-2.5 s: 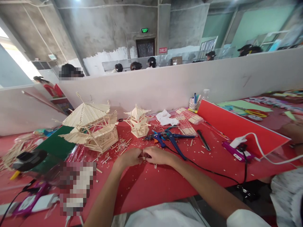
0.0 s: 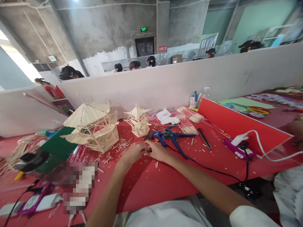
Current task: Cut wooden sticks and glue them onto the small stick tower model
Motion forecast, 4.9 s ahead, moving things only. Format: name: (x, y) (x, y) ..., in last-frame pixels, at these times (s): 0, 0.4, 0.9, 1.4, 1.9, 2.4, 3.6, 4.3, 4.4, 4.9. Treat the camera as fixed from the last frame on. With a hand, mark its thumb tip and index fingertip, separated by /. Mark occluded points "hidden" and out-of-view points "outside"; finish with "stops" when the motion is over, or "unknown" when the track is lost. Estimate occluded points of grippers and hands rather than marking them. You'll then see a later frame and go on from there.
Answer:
left hand: (142, 152)/(147, 154) (142, 151)/(147, 154) (143, 151)/(147, 154) (143, 151)/(148, 154) (142, 152)/(147, 154) (143, 152)/(147, 154) (138, 150)/(140, 150) (136, 146)/(137, 147) (134, 145)/(136, 146) (126, 142)/(128, 140)
right hand: (145, 155)/(143, 148) (145, 155)/(142, 146) (145, 155)/(141, 147) (145, 154)/(142, 147) (144, 155)/(141, 146) (143, 156)/(141, 146) (144, 153)/(142, 152) (145, 151)/(142, 151) (145, 152)/(142, 152) (146, 148)/(142, 148)

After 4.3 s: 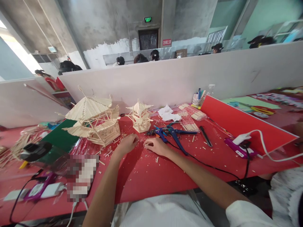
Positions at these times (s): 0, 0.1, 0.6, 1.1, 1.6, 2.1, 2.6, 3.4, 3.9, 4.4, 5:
left hand: (136, 141)/(138, 142) (135, 140)/(136, 141) (127, 137)/(129, 135) (125, 143)/(126, 144) (127, 136)/(127, 136) (134, 137)/(136, 134) (142, 143)/(144, 145) (147, 143)/(146, 146) (142, 147)/(142, 150) stops
right hand: (145, 147)/(143, 146) (145, 147)/(143, 147) (146, 143)/(143, 143) (146, 147)/(141, 145) (145, 147)/(141, 146) (149, 141)/(146, 141) (148, 142)/(146, 142) (147, 139)/(147, 140) (145, 145)/(145, 146) (145, 147)/(146, 148) (145, 148)/(144, 148)

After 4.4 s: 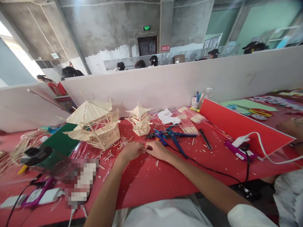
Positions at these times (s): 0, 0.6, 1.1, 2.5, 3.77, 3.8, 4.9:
right hand: (146, 151)/(146, 151) (145, 151)/(144, 151) (145, 151)/(145, 152) (147, 150)/(145, 150) (146, 154)/(144, 155) (146, 154)/(144, 155) (144, 157)/(143, 156)

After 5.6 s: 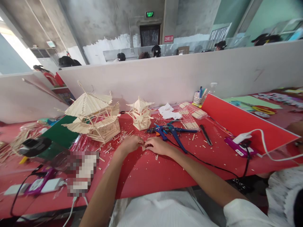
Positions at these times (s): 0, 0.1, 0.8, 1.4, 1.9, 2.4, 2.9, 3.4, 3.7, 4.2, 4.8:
thin wooden stick: hidden hidden hidden hidden (145, 141) (161, 125) (151, 130) (147, 132) (148, 132) (148, 134) (142, 131)
left hand: (140, 144)/(144, 147) (140, 144)/(144, 147) (136, 140)/(140, 141) (135, 142)/(139, 142) (139, 143)/(140, 142) (146, 150)/(144, 146) (148, 143)/(147, 138) (149, 139)/(150, 135) (147, 136)/(148, 135) (145, 136)/(147, 136) (142, 135)/(143, 135)
right hand: (146, 148)/(143, 149) (146, 149)/(143, 149) (144, 152)/(141, 145) (143, 151)/(141, 146) (150, 140)/(146, 138) (164, 125)/(162, 125) (153, 133)/(152, 131) (148, 135)/(149, 133) (150, 133)/(152, 131) (150, 133)/(152, 131) (146, 139)/(147, 137)

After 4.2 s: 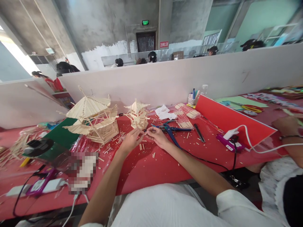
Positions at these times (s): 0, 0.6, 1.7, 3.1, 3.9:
thin wooden stick: (144, 133) (139, 131) (137, 141) (138, 134) (136, 133)
left hand: (142, 136)/(144, 135) (140, 135)/(140, 135) (133, 142)/(135, 143) (139, 133)/(136, 134) (136, 132)/(135, 135)
right hand: (147, 132)/(149, 131) (143, 138)/(144, 137) (145, 152)/(140, 143) (140, 142)/(140, 139) (142, 136)/(142, 139)

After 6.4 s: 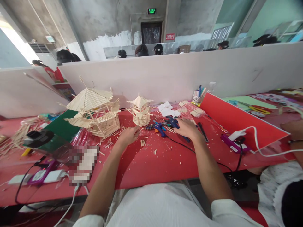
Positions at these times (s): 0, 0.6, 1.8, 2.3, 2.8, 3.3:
blue-handled cutters: (175, 125) (156, 125) (150, 129) stops
right hand: (173, 128)/(175, 121) (158, 127)/(153, 121) (150, 131)/(145, 129) (149, 131)/(146, 131) (150, 132)/(149, 133) (150, 133)/(150, 134)

